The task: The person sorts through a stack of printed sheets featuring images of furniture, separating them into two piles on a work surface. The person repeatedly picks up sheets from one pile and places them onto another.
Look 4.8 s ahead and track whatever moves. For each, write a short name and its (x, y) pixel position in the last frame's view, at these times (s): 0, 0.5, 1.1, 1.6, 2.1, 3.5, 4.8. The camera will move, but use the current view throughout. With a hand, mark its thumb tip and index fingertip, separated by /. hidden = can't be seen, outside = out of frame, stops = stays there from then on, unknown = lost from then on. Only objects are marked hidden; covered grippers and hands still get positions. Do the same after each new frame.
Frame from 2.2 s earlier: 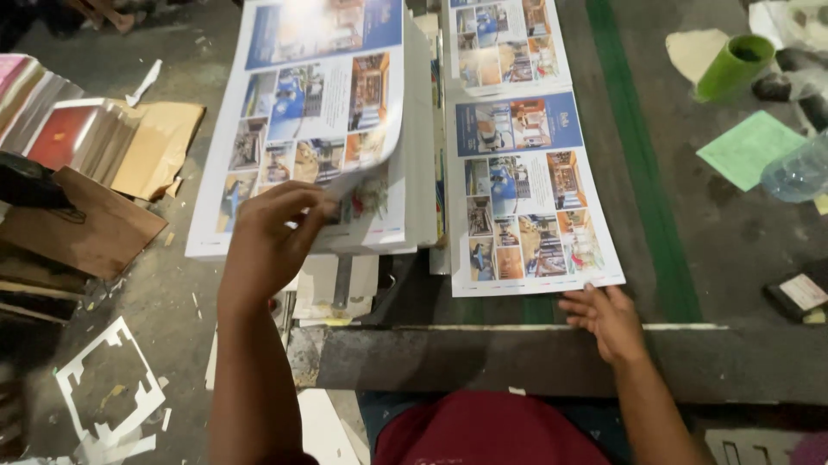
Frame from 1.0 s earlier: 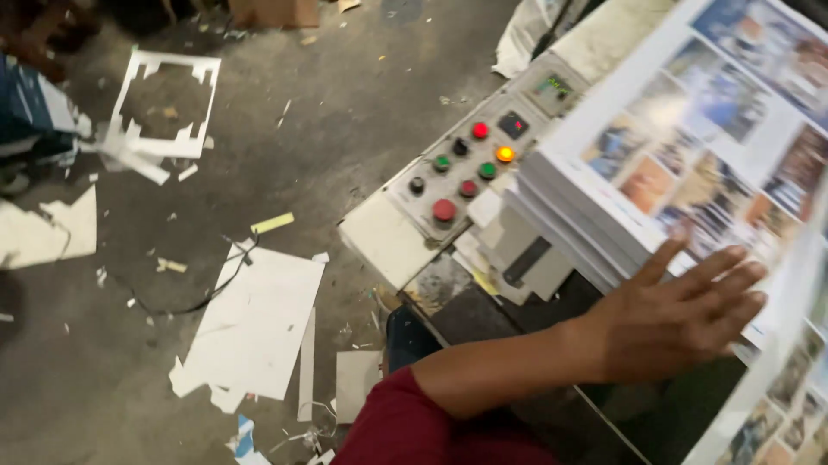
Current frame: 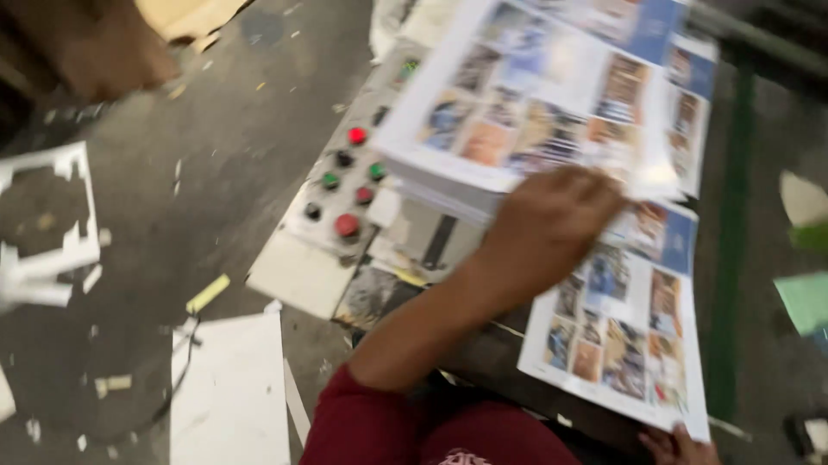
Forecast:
printed furniture sheet: (618, 310) (562, 214) (560, 2) stops
printed furniture sheet: (556, 78) (378, 137) (464, 184) (536, 234) (533, 279) outside outside
printed furniture sheet: hidden hidden (334, 149) (334, 149) (334, 149) (379, 99) (423, 120)
left hand: (607, 219)/(614, 203) (409, 260)/(407, 249) (543, 323)/(540, 299) (318, 298)/(302, 286) (265, 275)/(242, 281) (397, 242)/(382, 212) (455, 255)/(438, 254)
right hand: (680, 442)/(680, 423) (624, 296)/(620, 288) (554, 322)/(539, 299) (632, 334)/(623, 317) (657, 373)/(650, 350) (618, 290)/(627, 272) (512, 298)/(500, 261)

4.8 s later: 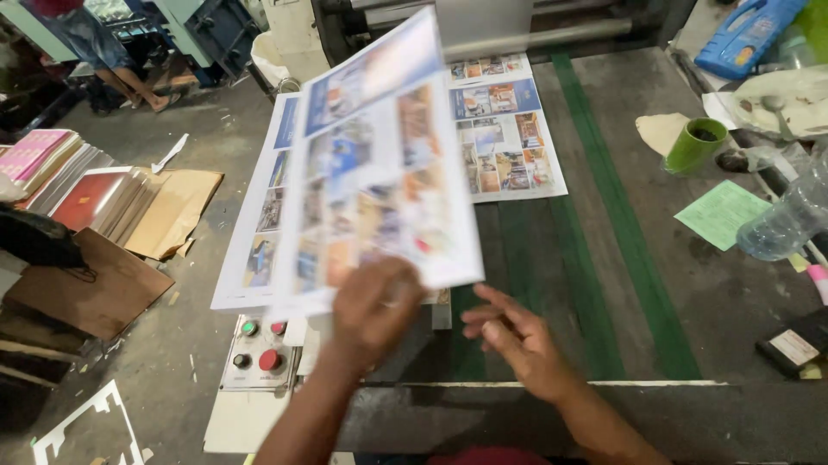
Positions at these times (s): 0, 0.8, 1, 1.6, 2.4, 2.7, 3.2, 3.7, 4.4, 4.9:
printed furniture sheet: (375, 168) (534, 215) (523, 210) (500, 95) (500, 95) (500, 95) (500, 95) (500, 95) (500, 95) hidden
printed furniture sheet: (265, 200) (339, 166) (342, 169) (340, 163) (519, 209) (534, 244) (525, 214) (503, 99) stops
printed furniture sheet: hidden hidden hidden (398, 249) (398, 249) (344, 166) (349, 160) (366, 164) (491, 223) (539, 262)
printed furniture sheet: hidden hidden hidden hidden hidden hidden hidden (264, 199) (264, 199) (347, 166)
left hand: (429, 286)/(414, 286) (385, 290)/(367, 257) (374, 283)/(368, 266) (363, 256)/(361, 249) (408, 288)/(386, 245) (391, 287)/(381, 253) (360, 247)/(357, 245) (395, 263)/(392, 256) (408, 282)/(396, 258) (381, 286)/(371, 254)
right hand: (491, 326)/(478, 292) (614, 316)/(607, 307) (588, 297)/(582, 288) (554, 274)/(562, 261) (628, 326)/(618, 319) (625, 346)/(616, 338) (588, 303)/(579, 299) (560, 307)/(552, 292) (644, 330)/(631, 321) (649, 382)/(644, 366)

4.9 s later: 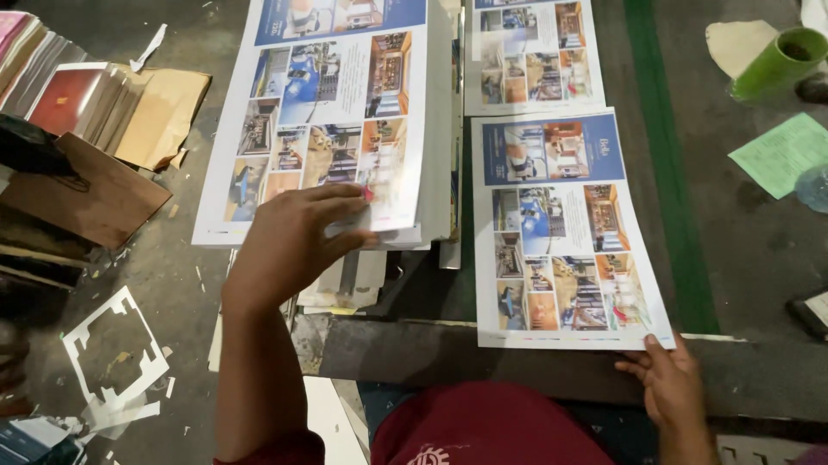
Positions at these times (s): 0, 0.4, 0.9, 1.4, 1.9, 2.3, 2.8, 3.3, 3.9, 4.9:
printed furniture sheet: (559, 226) (556, 195) (574, 7) (574, 7) (574, 7) (574, 7) (574, 7) (574, 7) (574, 7) hidden
printed furniture sheet: (326, 97) (328, 97) (327, 85) (446, 116) (579, 177) (575, 224) (569, 191) (574, 1) stops
printed furniture sheet: hidden hidden hidden (336, 95) (336, 95) (336, 95) (333, 99) (324, 87) (435, 136) (555, 213)
printed furniture sheet: hidden hidden hidden hidden hidden hidden hidden hidden (267, 114) (335, 101)
left hand: (372, 243)/(362, 205) (367, 231)/(361, 218) (343, 212)/(349, 198) (489, 269)/(495, 239) (405, 254)/(367, 209) (386, 244)/(360, 212) (354, 204)/(347, 205) (295, 162)/(299, 166) (523, 309)/(518, 285) (381, 253)/(361, 225)
right hand: (651, 337)/(647, 320) (613, 289)/(609, 276) (608, 290)/(610, 271) (540, 285)/(523, 271) (655, 316)/(643, 304) (644, 332)/(636, 325) (607, 285)/(600, 279) (605, 293)/(605, 272) (536, 293)/(517, 289) (621, 317)/(614, 308)

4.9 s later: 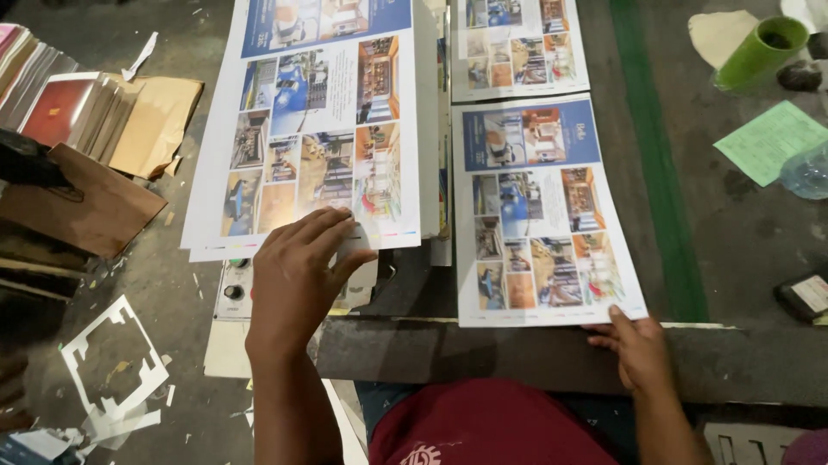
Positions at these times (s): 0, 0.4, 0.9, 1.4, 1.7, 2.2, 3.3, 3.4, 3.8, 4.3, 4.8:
printed furniture sheet: (537, 207) (541, 177) (565, 100) (565, 100) (565, 100) (565, 100) (565, 100) (565, 100) hidden hidden hidden
printed furniture sheet: (317, 103) (315, 112) (313, 92) (414, 106) (484, 133) (549, 221) (536, 10) stops
printed furniture sheet: hidden hidden hidden (254, 120) (254, 120) (319, 113) (390, 131) (423, 137) (490, 160) (551, 225) (545, 201)
printed furniture sheet: hidden hidden hidden hidden hidden hidden (249, 109) (249, 109) (249, 109) (249, 109) (319, 97)
left hand: (370, 253)/(349, 225) (348, 237)/(346, 220) (261, 179)/(266, 187) (478, 263)/(459, 250) (528, 322)/(520, 287) (367, 246)/(358, 222) (473, 264)/(468, 241) (494, 285)/(500, 250) (462, 284)/(442, 273) (378, 242)/(353, 201) (350, 218)/(349, 203)
right hand: (613, 309)/(606, 301) (601, 264)/(594, 259) (600, 291)/(606, 268) (529, 283)/(519, 241) (577, 268)/(570, 259) (643, 326)/(636, 315) (554, 270)/(542, 249) (551, 278)/(530, 259) (630, 286)/(618, 270) (647, 338)/(638, 327) (609, 308)/(601, 303)

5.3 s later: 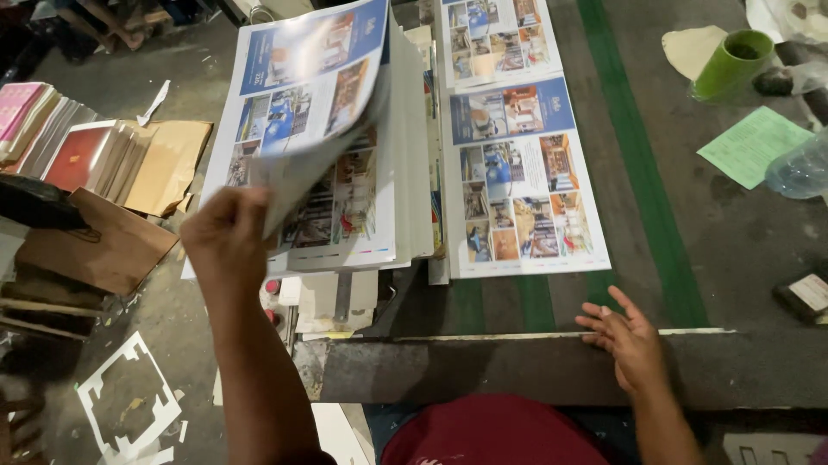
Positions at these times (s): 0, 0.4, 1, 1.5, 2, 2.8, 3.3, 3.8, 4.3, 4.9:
printed furniture sheet: (298, 123) (350, 136) (476, 189) (554, 242) (529, 206) (496, 67) stops
printed furniture sheet: hidden (237, 165) (237, 165) (316, 136) (317, 151) (433, 166) (556, 206) (551, 246) (530, 208) (502, 86)
printed furniture sheet: hidden hidden hidden hidden hidden (285, 147) (285, 147) (312, 136) (332, 144) (422, 176)
left hand: (270, 200)/(272, 203) (403, 256)/(393, 246) (402, 276)/(389, 252) (341, 250)/(337, 237) (342, 251)/(335, 246) (533, 327)/(522, 299) (375, 270)/(339, 221) (314, 220)/(311, 207) (354, 247)/(351, 241) (534, 325)/(524, 298)
right hand: (609, 310)/(612, 289) (549, 288)/(540, 264) (624, 299)/(614, 279) (665, 350)/(660, 334) (607, 294)/(604, 284) (547, 287)/(536, 263) (653, 331)/(642, 317) (640, 360)/(632, 349) (593, 306)/(586, 297) (543, 320)/(528, 299)

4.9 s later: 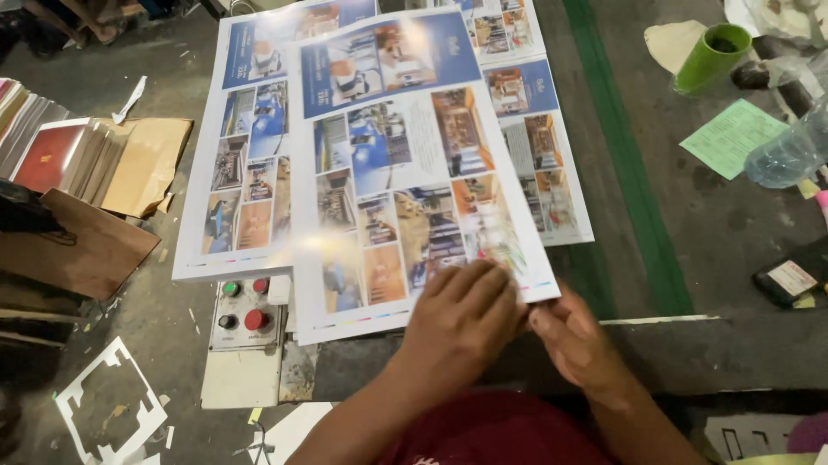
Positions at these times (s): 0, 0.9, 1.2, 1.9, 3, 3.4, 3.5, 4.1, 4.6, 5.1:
printed furniture sheet: (408, 165) (536, 237) (533, 233) (487, 77) stops
printed furniture sheet: (256, 139) (290, 127) (280, 119) (294, 156) (527, 215) (547, 245) (547, 243) (517, 205) (520, 169) (520, 169)
printed furniture sheet: hidden hidden (352, 204) (352, 204) (352, 204) (293, 128) (293, 124) (305, 149) (373, 170) (477, 198)
left hand: (523, 318)/(513, 291) (344, 246)/(341, 214) (299, 215)/(293, 220) (350, 262)/(344, 255) (360, 271)/(332, 219) (328, 237)/(326, 207) (300, 212)/(294, 193) (356, 253)/(353, 240) (480, 302)/(478, 277) (398, 281)/(396, 260)
right hand: (532, 312)/(516, 292) (645, 339)/(636, 329) (637, 346)/(628, 338) (612, 305)/(625, 287) (633, 331)/(625, 317) (644, 347)/(638, 336) (642, 348)/(635, 336) (591, 289)/(590, 276) (541, 303)/(530, 275) (626, 313)/(614, 300)

